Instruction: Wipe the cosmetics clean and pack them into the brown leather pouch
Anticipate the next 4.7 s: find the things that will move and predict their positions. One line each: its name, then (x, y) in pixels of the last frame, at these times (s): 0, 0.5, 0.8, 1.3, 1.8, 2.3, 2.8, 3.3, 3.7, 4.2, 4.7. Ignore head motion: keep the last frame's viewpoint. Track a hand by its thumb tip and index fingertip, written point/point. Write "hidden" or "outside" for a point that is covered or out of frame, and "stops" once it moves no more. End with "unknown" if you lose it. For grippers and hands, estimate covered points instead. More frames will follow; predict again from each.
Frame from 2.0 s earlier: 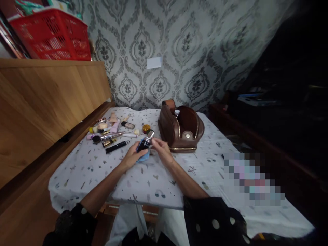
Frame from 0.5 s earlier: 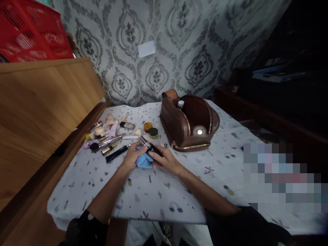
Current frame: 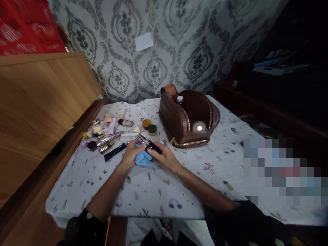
dark bottle with silver cap: (149, 143) (148, 144) (147, 147) (151, 140) (153, 141) (159, 144) (154, 144) (153, 147) (202, 106) (191, 96) (184, 104)
blue cloth: (143, 158) (142, 156) (140, 160) (139, 147) (146, 138) (149, 157) (145, 140) (146, 150) (167, 139) (165, 144) (164, 146)
left hand: (146, 145)/(148, 141) (144, 142)/(145, 140) (144, 146)/(147, 141) (134, 133)/(137, 134) (156, 155)/(148, 133) (151, 148)/(152, 141) (147, 149)/(145, 138) (155, 154)/(153, 141) (163, 131)/(164, 136) (164, 137)/(165, 144) (164, 137)/(165, 144)
right hand: (146, 149)/(150, 152) (145, 150)/(149, 147) (147, 147)/(149, 152) (153, 141)/(150, 143) (152, 143)/(152, 142) (161, 134)/(159, 133) (159, 138)/(163, 141) (174, 132)/(169, 129) (240, 83)/(235, 88) (196, 87)/(196, 85) (188, 96)/(183, 92)

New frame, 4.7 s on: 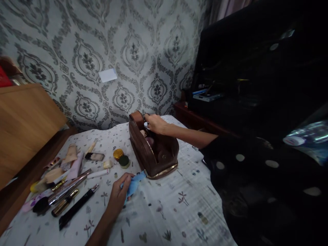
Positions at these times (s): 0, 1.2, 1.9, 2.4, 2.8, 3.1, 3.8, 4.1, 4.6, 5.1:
blue cloth: (134, 184) (134, 185) (118, 180) (59, 158) (44, 157) (67, 151) (96, 152) (69, 157) (57, 167) (72, 165)
peach cosmetic tube: (71, 154) (71, 154) (71, 154) (71, 154) (71, 154) (79, 151) (93, 147) (108, 153) stops
left hand: (131, 175)/(136, 179) (131, 177)/(136, 179) (116, 172)/(120, 173) (56, 159)/(59, 152) (38, 159)/(43, 152) (77, 153)/(74, 151) (97, 162)/(101, 155) (64, 166)/(73, 158) (64, 171)/(64, 169) (83, 171)/(81, 166)
right hand: (150, 125)/(146, 120) (146, 122)/(146, 125) (113, 198)/(126, 202) (114, 195)/(119, 193) (112, 192)/(119, 193) (112, 193)/(119, 197) (109, 198)/(117, 198) (110, 198)/(119, 199) (113, 197)/(119, 198) (114, 197)/(119, 198)

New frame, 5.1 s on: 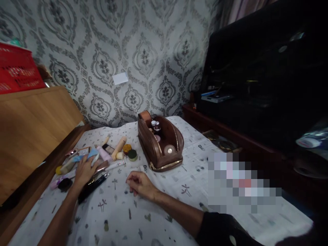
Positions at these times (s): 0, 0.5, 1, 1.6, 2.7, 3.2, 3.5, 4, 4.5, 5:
blue cloth: (88, 154) (96, 155) (96, 149) (111, 143) (123, 150) (121, 183) (120, 184) (124, 178) (124, 175) (121, 172)
foundation bottle with black cap: (109, 148) (109, 148) (109, 148) hidden (132, 171) (133, 182) (130, 181) (129, 180) (128, 180) (131, 173)
left hand: (97, 160)/(96, 156) (101, 161)/(101, 156) (101, 157)/(100, 151) (112, 152)/(116, 148) (120, 158)/(125, 154) (122, 164)/(125, 174) (120, 163)/(123, 175) (120, 164)/(125, 173) (124, 165)/(125, 169) (117, 161)/(123, 156)
right hand: (124, 182)/(128, 183) (123, 182)/(128, 185) (123, 182)/(128, 185) (126, 182)/(128, 184) (129, 171)/(129, 170) (122, 182)/(124, 183) (122, 192)/(122, 180) (126, 190)/(122, 173) (127, 189)/(125, 172) (127, 177)/(126, 168)

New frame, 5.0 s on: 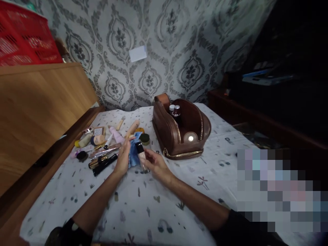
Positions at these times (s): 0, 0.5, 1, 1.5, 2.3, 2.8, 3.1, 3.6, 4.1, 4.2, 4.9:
blue cloth: (133, 153) (137, 160) (137, 161) (136, 155) (134, 147) (140, 143) (135, 151) (136, 152) (143, 155) (142, 155) (137, 151)
foundation bottle with black cap: (142, 156) (145, 161) (145, 162) (144, 159) (145, 156) (145, 158) (147, 161) (149, 157) (153, 157) (154, 157) (150, 154)
left hand: (130, 141)/(136, 138) (138, 146)/(140, 147) (139, 147)/(141, 149) unknown
right hand: (140, 159)/(138, 150) (142, 155)/(139, 160) (142, 155)/(140, 160) (143, 152)/(142, 158) (141, 154)/(141, 150) (140, 156)/(139, 154) (141, 155)/(142, 155) (146, 150)/(145, 153) unknown

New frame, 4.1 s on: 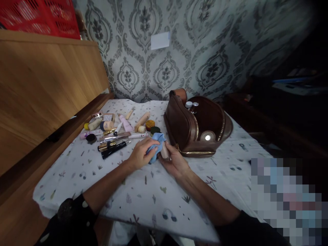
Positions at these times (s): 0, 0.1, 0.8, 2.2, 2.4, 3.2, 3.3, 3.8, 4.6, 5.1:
blue cloth: (155, 146) (155, 146) (149, 141) (157, 166) (149, 148) (147, 146) (149, 147) (154, 159) (149, 164) (159, 165)
foundation bottle with black cap: (163, 150) (164, 150) (160, 147) (164, 145) (165, 147) (164, 147) (164, 147) (163, 144) (169, 161) (173, 156)
left hand: (157, 147)/(160, 145) (155, 144)/(159, 143) (151, 139)/(153, 135) (160, 164)/(162, 166) (151, 142)/(154, 141) (151, 141)/(152, 138) (153, 144)/(154, 140) (164, 159)/(164, 156) (154, 154)/(154, 153) (169, 148)/(164, 152)

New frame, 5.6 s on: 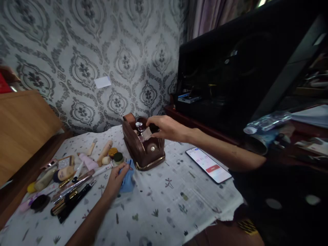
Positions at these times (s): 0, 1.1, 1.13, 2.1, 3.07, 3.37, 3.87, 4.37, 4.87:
blue cloth: (127, 180) (127, 185) (127, 185) (128, 184) (128, 185) (122, 188) (111, 193) (65, 186) (87, 173)
long black tube with silver tip: (75, 203) (75, 203) (75, 203) (75, 203) (75, 203) (75, 203) (75, 203) (75, 203) (92, 190)
left hand: (130, 164)/(130, 171) (130, 172)/(131, 178) stops
right hand: (152, 135)/(147, 128) (142, 130)/(143, 131) (142, 130)/(143, 131) (140, 130)/(134, 130) (130, 127)/(131, 128) (110, 184)/(117, 182) (109, 188)/(107, 187) (111, 192)/(107, 191) (111, 193)/(107, 195)

